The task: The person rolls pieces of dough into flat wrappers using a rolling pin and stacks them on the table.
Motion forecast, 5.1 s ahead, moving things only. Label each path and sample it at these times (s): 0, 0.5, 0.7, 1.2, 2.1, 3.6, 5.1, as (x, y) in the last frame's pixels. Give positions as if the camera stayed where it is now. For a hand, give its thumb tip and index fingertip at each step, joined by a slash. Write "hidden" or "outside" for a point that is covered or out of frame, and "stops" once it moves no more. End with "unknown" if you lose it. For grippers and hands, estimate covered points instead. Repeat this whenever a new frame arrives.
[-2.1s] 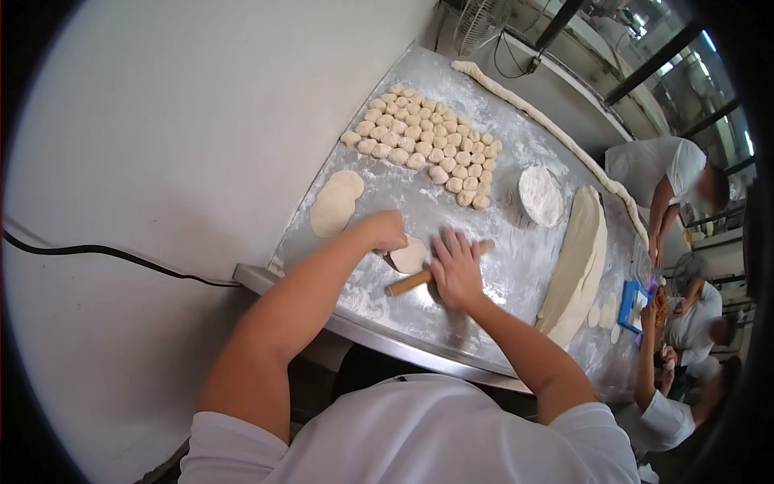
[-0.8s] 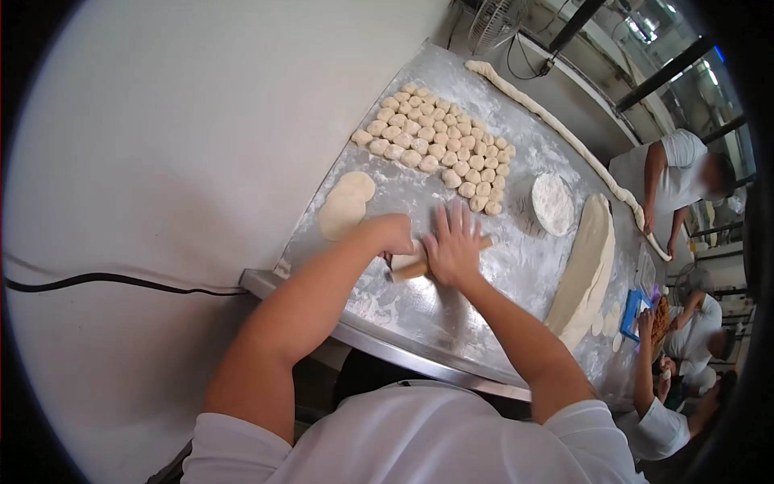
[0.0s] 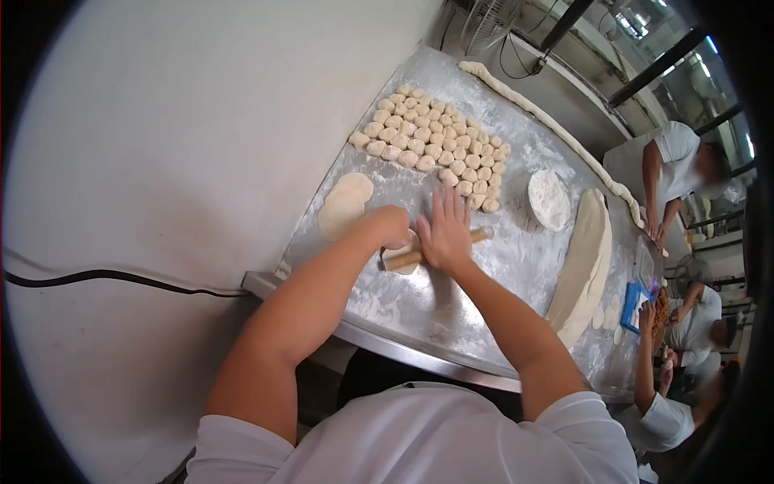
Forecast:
wooden rolling pin: (438, 249) (435, 248) (450, 282) (446, 276) (438, 265) (443, 281) (448, 277)
round dough wrapper: (402, 253) (400, 254) (406, 252) (403, 251) (412, 256) (384, 262) (331, 228)
left hand: (406, 237)/(394, 231) (408, 247)/(393, 239) (410, 248)/(398, 247) (407, 244)/(395, 240) (419, 247)/(420, 238) (376, 258)/(373, 249) (372, 158)/(376, 143)
right hand: (420, 219)/(438, 190) (419, 213)/(439, 185) (440, 284)/(449, 254) (437, 279)/(444, 249) (432, 249)/(443, 217) (443, 291)/(446, 259) (445, 287)/(449, 258)

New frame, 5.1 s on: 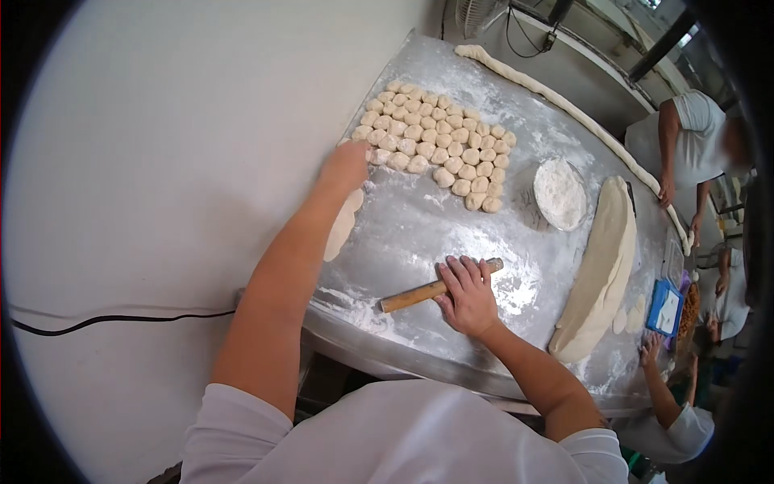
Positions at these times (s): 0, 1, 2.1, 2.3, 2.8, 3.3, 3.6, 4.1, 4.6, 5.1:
wooden rolling pin: (441, 287) (444, 285) (432, 272) (425, 250) (425, 253) (426, 266) (427, 269) (419, 257) (417, 245) (411, 246)
small piece of dough: (362, 152) (374, 257) (399, 266) (397, 264) (397, 266) (396, 261) (398, 259) (393, 255) stops
left hand: (360, 165)/(364, 148) (391, 249)/(377, 244) (407, 268)/(395, 264) (406, 252)/(394, 247) (399, 254)/(384, 252) (396, 263)/(381, 262) (397, 250)/(382, 251) (389, 248)/(373, 246) (388, 244)/(370, 245) (387, 245)/(376, 242)
right hand: (438, 297)/(442, 266) (440, 297)/(448, 266) (418, 256)/(425, 220) (401, 218)/(411, 180) (405, 219)/(415, 185) (414, 242)/(425, 208) (417, 253)/(430, 221) (404, 227)/(418, 195) (396, 206)/(415, 172) (391, 207)/(409, 174)

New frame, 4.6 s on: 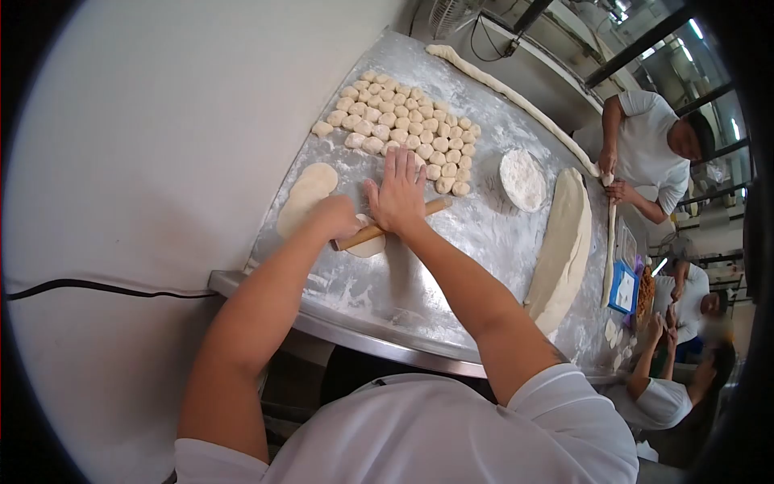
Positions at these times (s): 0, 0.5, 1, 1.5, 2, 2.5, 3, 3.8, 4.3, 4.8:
wooden rolling pin: (393, 224) (388, 225) (388, 235) (411, 270) (408, 263) (396, 251) (390, 245) (403, 271) (408, 266) (407, 260)
small piece of dough: (365, 237) (363, 240) (358, 241) (357, 244) (362, 239) (362, 241) (359, 235) (289, 231) (297, 220) (294, 223)
left hand: (362, 226)/(342, 227) (361, 226)/(349, 224) (363, 227)/(355, 221) (358, 236)/(343, 238) (366, 228)/(358, 228) (369, 227)/(358, 230) (365, 226)/(357, 220) (287, 227)/(275, 218) (305, 215)/(306, 171) (303, 215)/(297, 191)
right hand: (373, 185)/(392, 154) (368, 187)/(386, 155) (373, 205)/(389, 173) (409, 270)/(412, 241) (405, 261)/(412, 232) (390, 236)/(404, 204) (382, 227)/(397, 193) (391, 280)/(399, 244) (405, 273)/(421, 238) (408, 269)/(423, 237)

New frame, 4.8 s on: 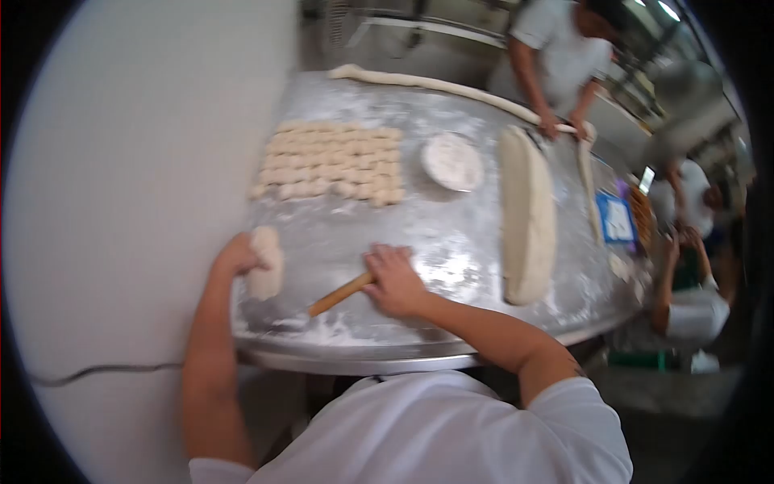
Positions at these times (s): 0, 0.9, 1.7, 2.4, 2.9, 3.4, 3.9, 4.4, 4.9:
wooden rolling pin: (362, 281) (363, 289) (389, 285) (349, 292) (347, 291) (347, 291) (359, 290) (347, 269) (360, 281)
stack of flat dough wrappers: (265, 263) (296, 277) (608, 270) stops
small piece of dough: (264, 281) (302, 296) hidden hidden hidden hidden hidden hidden hidden
small piece of dough: (285, 191) (285, 191) (285, 191) (285, 191) (270, 216) (292, 254) (299, 251) (329, 282) (332, 284)
left hand: (267, 271)/(257, 252) (307, 280)/(306, 263) (511, 230)/(503, 229) (281, 215)/(274, 203) (268, 225)/(266, 211) (300, 236)/(288, 243) (303, 233)/(291, 235) (333, 273)/(327, 271) (329, 281)/(321, 289)
right hand: (364, 288)/(369, 255) (374, 306)/(369, 268) (375, 321)/(365, 288) (357, 297)/(352, 264) (358, 295)/(353, 264) (358, 295)/(352, 265) (371, 293)/(362, 273) (329, 250)/(329, 214) (353, 270)/(350, 239)

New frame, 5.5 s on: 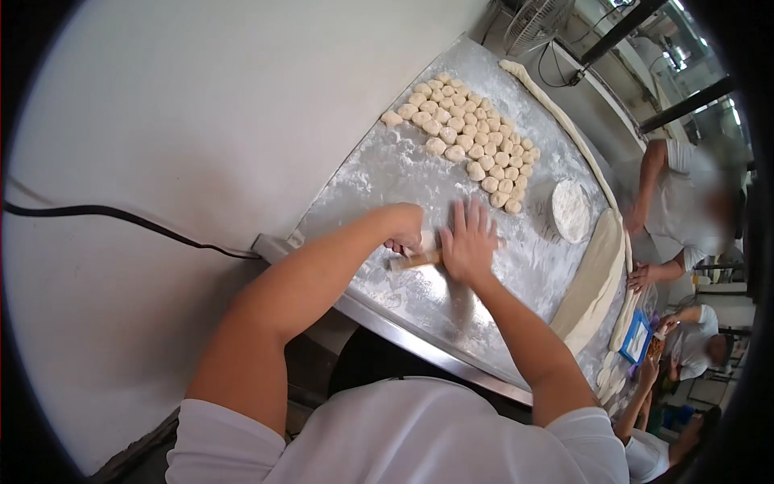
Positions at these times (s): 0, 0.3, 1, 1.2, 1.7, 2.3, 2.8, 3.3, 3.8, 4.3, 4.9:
wooden rolling pin: (446, 254) (444, 258) (447, 276) (436, 235) (446, 263) (438, 254) (455, 284) (443, 250) (438, 234) (432, 235) (427, 228)
small piece of dough: (420, 244) (419, 241) (414, 244) (413, 245) (410, 240) (410, 238) (419, 241) (408, 244) (404, 241) stops
left hand: (421, 244)/(402, 244) (422, 231)/(407, 224) (409, 241)/(397, 241) (409, 233)/(400, 225) (407, 245)/(397, 243) (410, 225)/(403, 222) (422, 240)/(418, 231) (416, 236)/(405, 232) (410, 230)/(399, 222) (410, 235)/(399, 224) (404, 230)/(389, 225)
right hand: (444, 230)/(462, 201) (442, 240)/(457, 212) (446, 276)/(455, 247) (425, 196)/(447, 168) (442, 244)/(457, 216) (434, 226)/(452, 196) (461, 291)/(466, 265) (436, 220)/(454, 195) (431, 185)/(455, 162) (421, 188)/(442, 163) (418, 180)/(442, 155)

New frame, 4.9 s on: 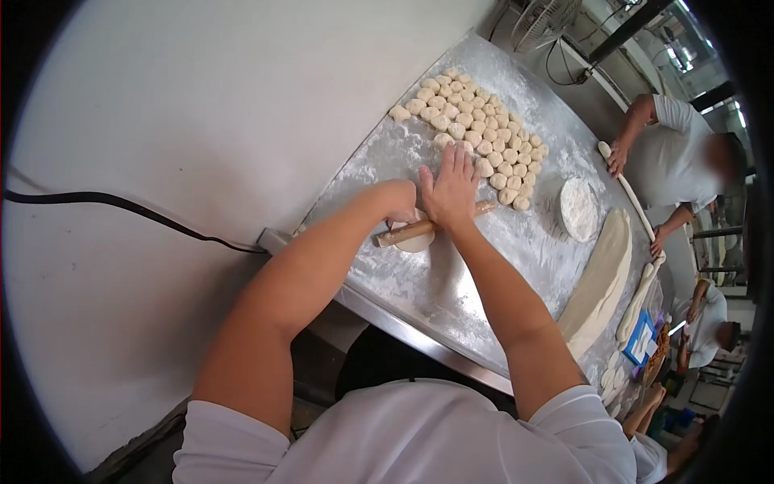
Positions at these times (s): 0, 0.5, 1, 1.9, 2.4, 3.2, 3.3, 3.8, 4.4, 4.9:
wooden rolling pin: (435, 224) (429, 224) (455, 274) (457, 269) (458, 270) (449, 250) (444, 234) (453, 259) (446, 249) (448, 259)
small piece of dough: (412, 232) (412, 231) (390, 194) (364, 156) stops
small piece of dough: (443, 142) (443, 142) (443, 142) (428, 214) (432, 215) (419, 242) (418, 237) (421, 238) (421, 228) (416, 224)
left hand: (411, 225)/(396, 221) (408, 220)/(397, 216) (384, 185)/(384, 182) (430, 220)/(430, 205) (463, 198)/(446, 196) (427, 242)/(414, 233) (430, 228)/(416, 223) (426, 236)/(408, 240) (422, 230)/(406, 227) (412, 224)/(398, 223)
right hand: (426, 175)/(451, 150) (423, 171)/(447, 146) (460, 280)/(467, 252) (459, 277)/(467, 248) (460, 277)/(468, 248) (442, 232)/(464, 203) (434, 196)/(458, 168) (451, 253)/(462, 225) (444, 234)/(458, 205) (446, 259)/(454, 230)

